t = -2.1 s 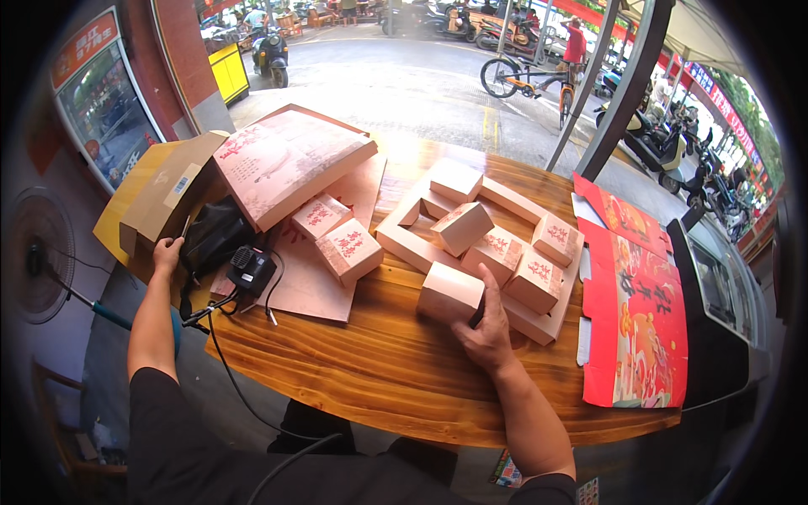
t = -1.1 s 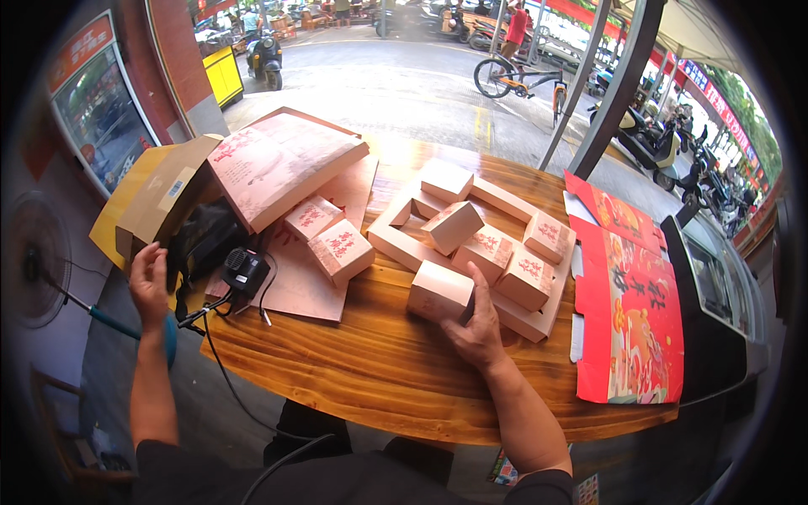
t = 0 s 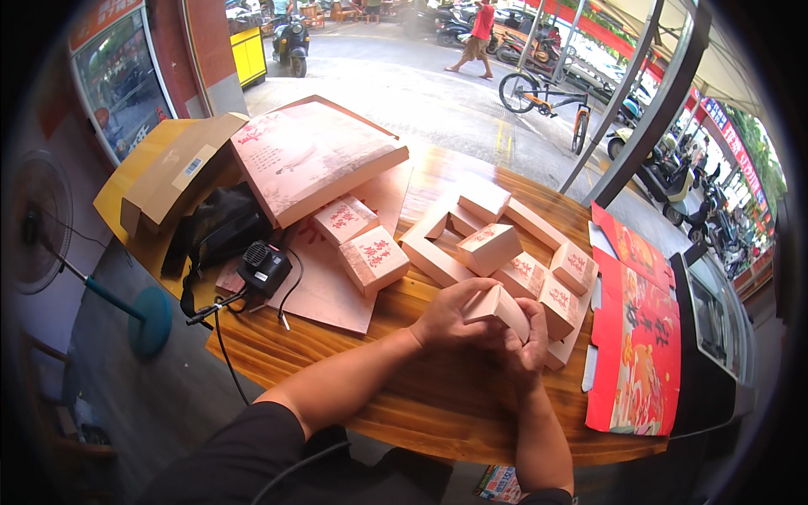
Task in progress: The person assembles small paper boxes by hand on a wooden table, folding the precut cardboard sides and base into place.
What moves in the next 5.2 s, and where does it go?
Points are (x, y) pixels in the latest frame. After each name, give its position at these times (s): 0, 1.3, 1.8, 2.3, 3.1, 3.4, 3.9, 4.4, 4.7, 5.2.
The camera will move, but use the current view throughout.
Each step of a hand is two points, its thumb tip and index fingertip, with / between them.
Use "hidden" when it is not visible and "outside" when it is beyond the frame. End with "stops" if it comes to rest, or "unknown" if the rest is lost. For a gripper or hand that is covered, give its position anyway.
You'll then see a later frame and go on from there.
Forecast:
small pink paper box with red characters: (497, 316) (499, 286) (492, 287) (507, 296) (510, 309) (502, 315) (491, 329) (489, 330) stops
left hand: (493, 326)/(497, 284) (485, 303)/(475, 243) (470, 281)/(479, 252) (483, 290)/(496, 276) (488, 305)/(497, 266) (484, 299)/(492, 287) (485, 300)/(489, 281) (490, 307)/(497, 286) (490, 310)/(498, 282) (485, 295)/(490, 292)
right hand: (507, 331)/(517, 304) (508, 316)/(512, 294) (508, 318)/(528, 290) (513, 318)/(529, 296) (517, 323)/(547, 286) (522, 324)/(530, 299) (523, 320)/(524, 310) (521, 319)/(523, 316) (526, 317)/(526, 318) (510, 323)/(515, 316)

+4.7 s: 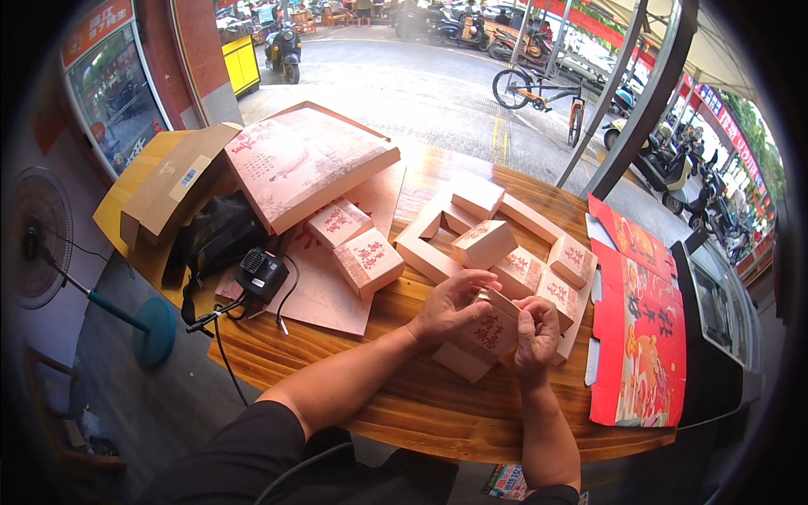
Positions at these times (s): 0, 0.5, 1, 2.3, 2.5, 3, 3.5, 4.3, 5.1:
small pink paper box with red characters: (486, 328) (481, 327) (484, 338) (504, 292) (497, 304) (491, 321) (491, 323) (486, 326) (502, 330)
left hand: (486, 306)/(494, 278) (480, 292)/(486, 288) (486, 299)/(498, 301) (465, 288)/(485, 268) (470, 290)/(483, 258) (482, 309)/(481, 302) (485, 304)/(483, 271) (480, 299)/(490, 290) (484, 330)/(507, 291)
right hand: (523, 312)/(524, 313) (508, 319)/(512, 311) (516, 313)/(512, 309) (497, 327)/(529, 288) (503, 330)/(532, 283) (507, 326)/(514, 310) (519, 318)/(521, 307) (502, 321)/(508, 311) (527, 310)/(517, 304)

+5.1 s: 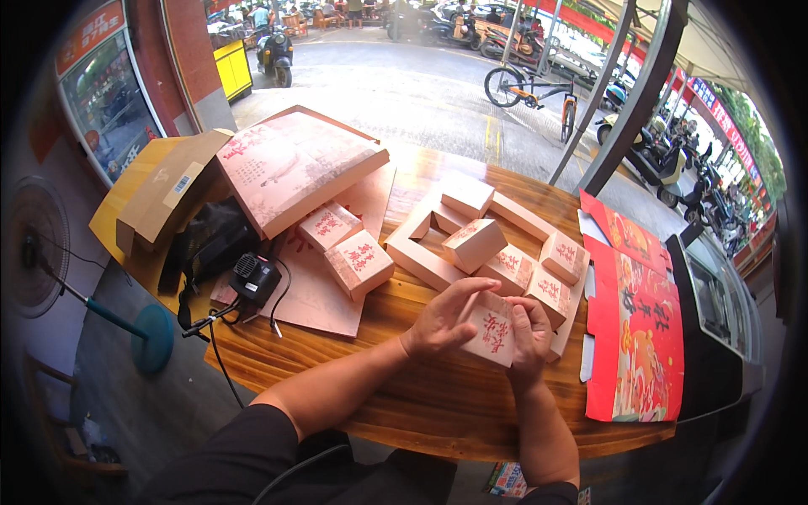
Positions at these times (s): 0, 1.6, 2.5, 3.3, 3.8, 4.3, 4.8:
small pink paper box with red characters: (492, 328) (495, 293) (491, 287) (506, 283) (500, 280) (493, 284) (491, 287)
left hand: (474, 328)/(497, 289) (475, 305)/(478, 266) (462, 281)/(455, 258) (459, 286)/(471, 260) (460, 281)/(454, 244) (458, 276)/(453, 251) (456, 280)/(474, 261)
right hand: (519, 307)/(509, 302) (516, 313)/(522, 282) (514, 324)/(515, 300) (547, 315)/(549, 290) (536, 311)/(548, 292) (541, 317)/(539, 292) (529, 312)/(544, 290)

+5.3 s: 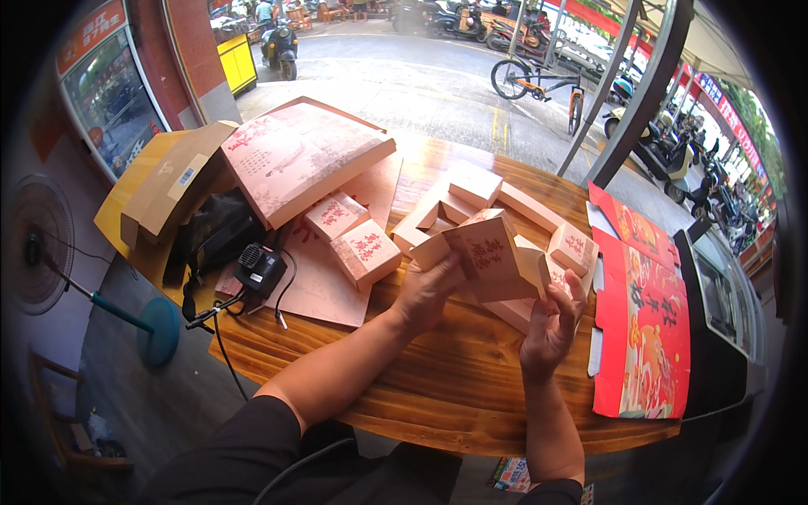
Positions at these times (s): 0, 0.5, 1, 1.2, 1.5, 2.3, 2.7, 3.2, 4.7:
small pink paper box with red characters: (490, 259) (492, 269) (501, 273) (499, 273) (504, 278) (496, 309) (502, 294) (497, 296) (504, 322)
left hand: (455, 253)/(464, 237) (459, 262)/(468, 256) (462, 267)/(473, 251) (458, 263)/(475, 246) (451, 262)/(484, 254) (461, 277)/(504, 276) (475, 291)/(495, 260) (486, 296)/(478, 258) (496, 318)/(490, 301)
right hand: (540, 302)/(551, 287) (532, 300)/(544, 278) (541, 298)/(568, 285) (548, 295)/(575, 273) (538, 300)/(539, 285) (534, 295)/(547, 282) (521, 312)/(536, 273) (526, 313)/(524, 280) (539, 312)/(539, 315)

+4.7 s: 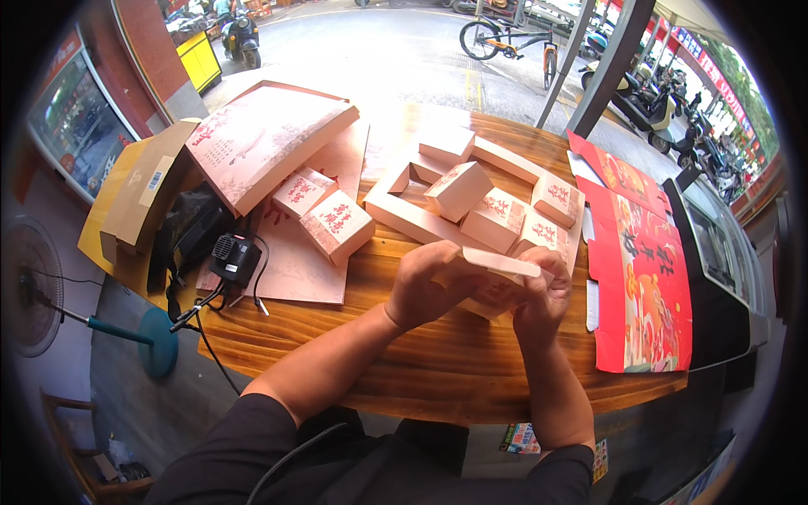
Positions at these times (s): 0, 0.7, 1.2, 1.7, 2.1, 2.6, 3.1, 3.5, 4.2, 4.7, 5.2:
small pink paper box with red characters: (490, 282) (465, 256) (454, 258) (441, 288) (439, 296) (437, 296) (443, 299) (434, 297) (444, 297) (461, 284) (453, 276)
left hand: (481, 278)/(471, 261) (435, 234)/(431, 184) (429, 233)/(433, 189) (421, 259)/(433, 248) (425, 257)/(429, 259) (430, 261)/(430, 234) (435, 274)/(439, 233) (429, 264)/(439, 238) (425, 258)/(437, 246) (429, 296)/(444, 241) (424, 257)/(431, 252)
right hand: (527, 268)/(527, 271) (498, 284)/(509, 230) (485, 255)/(489, 223) (475, 278)/(471, 255) (475, 272)/(475, 263) (477, 270)/(474, 264) (484, 271)/(485, 269) (472, 278)/(475, 273) (470, 278)/(476, 260) (505, 262)/(480, 246) (474, 276)/(470, 254)

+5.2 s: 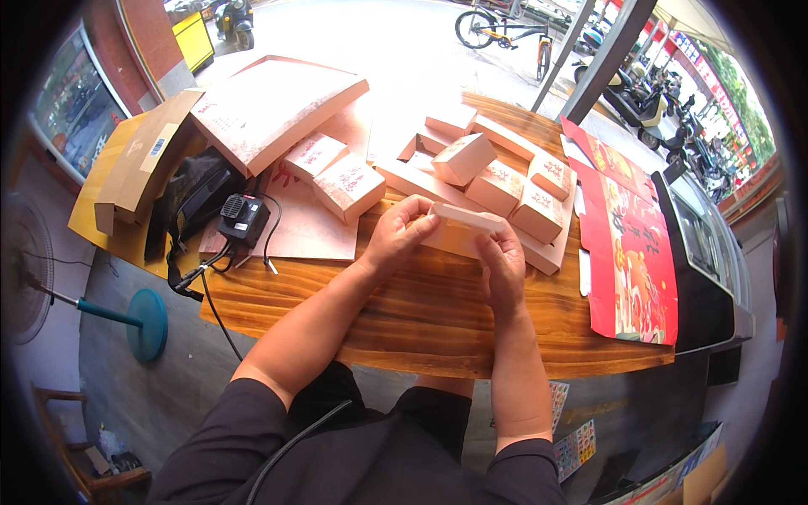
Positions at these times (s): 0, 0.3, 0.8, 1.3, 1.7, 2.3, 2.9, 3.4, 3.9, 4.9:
small pink paper box with red characters: (461, 234) (449, 234) (452, 236) (453, 233) (453, 234) (453, 233) (443, 198) (454, 213) stops
left hand: (434, 215)/(440, 212) (435, 214)/(437, 207) (436, 224)/(439, 204) (437, 224)/(439, 205) (437, 224)/(438, 209) (435, 223)/(435, 218) (411, 191)/(411, 175) (424, 203)/(428, 188) (424, 203)/(431, 188) (408, 196)/(422, 194)
right hand: (482, 232)/(476, 214) (471, 232)/(470, 217) (473, 236)/(477, 220) (477, 238)/(477, 221) (476, 238)/(476, 225) (477, 235)/(475, 231) (467, 244)/(494, 198) (459, 243)/(476, 207) (465, 240)/(477, 207) (475, 233)/(504, 220)

